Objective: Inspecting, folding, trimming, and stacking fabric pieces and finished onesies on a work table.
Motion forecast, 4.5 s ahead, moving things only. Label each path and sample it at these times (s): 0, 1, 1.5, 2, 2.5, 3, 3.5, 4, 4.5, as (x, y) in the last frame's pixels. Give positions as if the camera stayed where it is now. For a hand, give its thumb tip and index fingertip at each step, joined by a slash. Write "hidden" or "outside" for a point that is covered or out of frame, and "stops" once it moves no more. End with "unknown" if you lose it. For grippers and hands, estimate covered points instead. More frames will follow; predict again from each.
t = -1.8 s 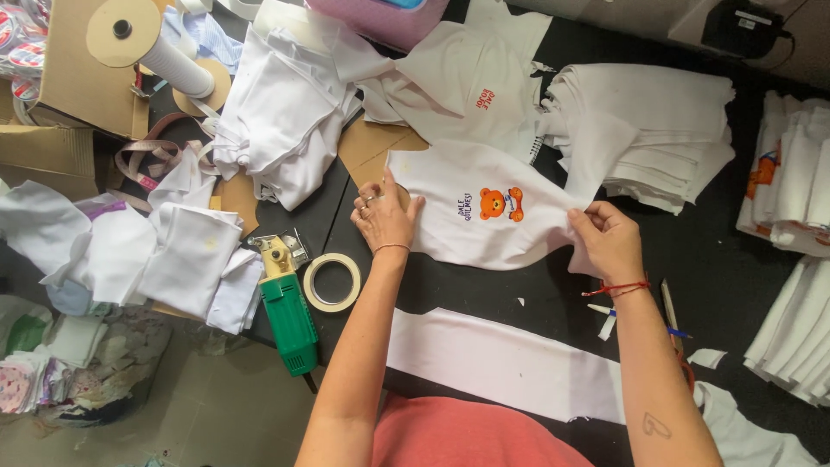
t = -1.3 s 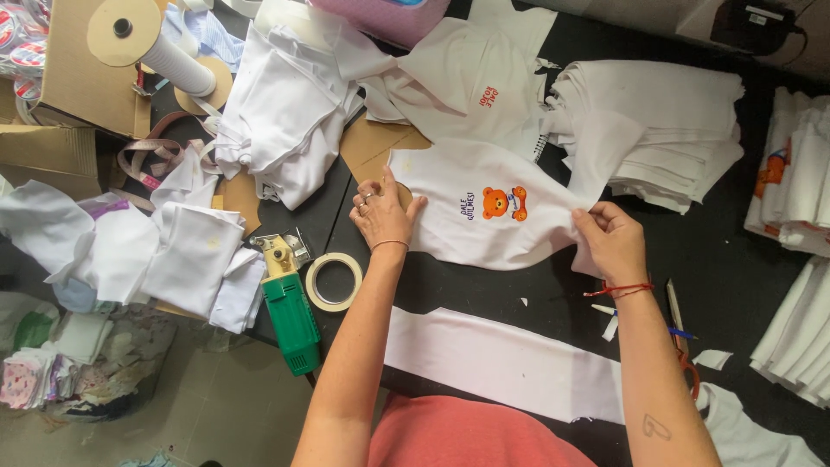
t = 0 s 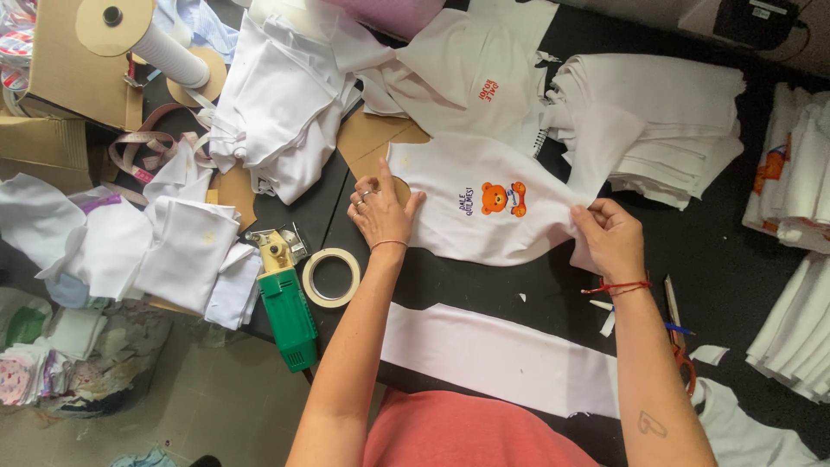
white onesie panel with small bear and dark lettering: (495, 202) (536, 274) (553, 267) (561, 261) stops
bunch of folded white fabric pieces: (809, 171) (809, 171) outside outside outside outside stops
left hand: (423, 197)/(382, 162) (426, 255)/(431, 259) (470, 279)/(482, 281) (490, 272)/(501, 271) (487, 275)/(497, 275) (488, 283)/(499, 282) (493, 282)/(504, 282) (495, 285)/(506, 283) (500, 285)/(511, 284)
right hand: (578, 208)/(578, 206) (681, 259)/(694, 259) (816, 173)/outside outside outside outside outside outside outside

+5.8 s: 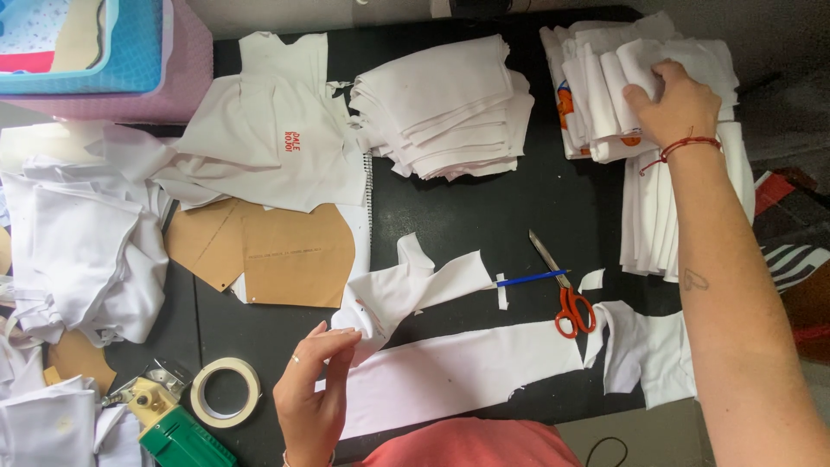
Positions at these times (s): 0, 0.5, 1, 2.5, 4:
bunch of folded white fabric pieces: (656, 92) (656, 92) (655, 93) (659, 88) (691, 61)
right hand: (630, 89)/(654, 70) (631, 86)/(655, 70) (629, 88)/(653, 69) (577, 173)/(620, 74) (700, 97)/(737, 55)

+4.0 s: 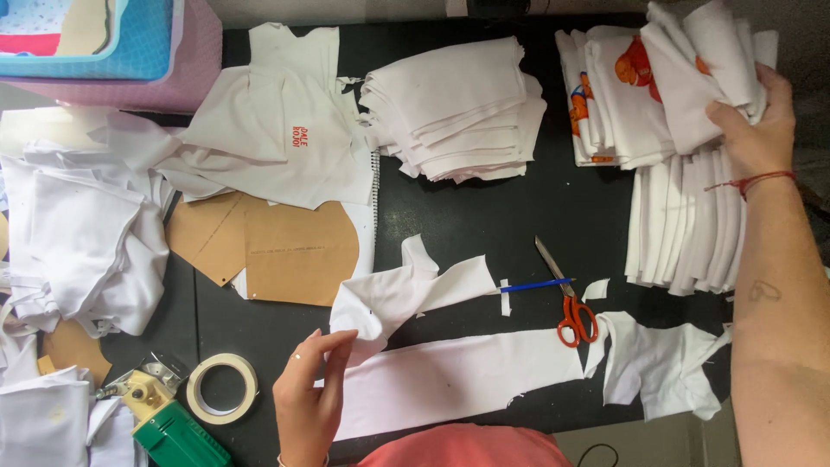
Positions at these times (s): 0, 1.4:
white onesie panel with small bear and dark lettering: (389, 297) (428, 275)
bunch of folded white fabric pieces: (707, 71) (752, 57)
left hand: (344, 349)/(351, 341) (643, 137)/(617, 110)
right hand: (714, 108)/(755, 68) (774, 76)/(790, 63)

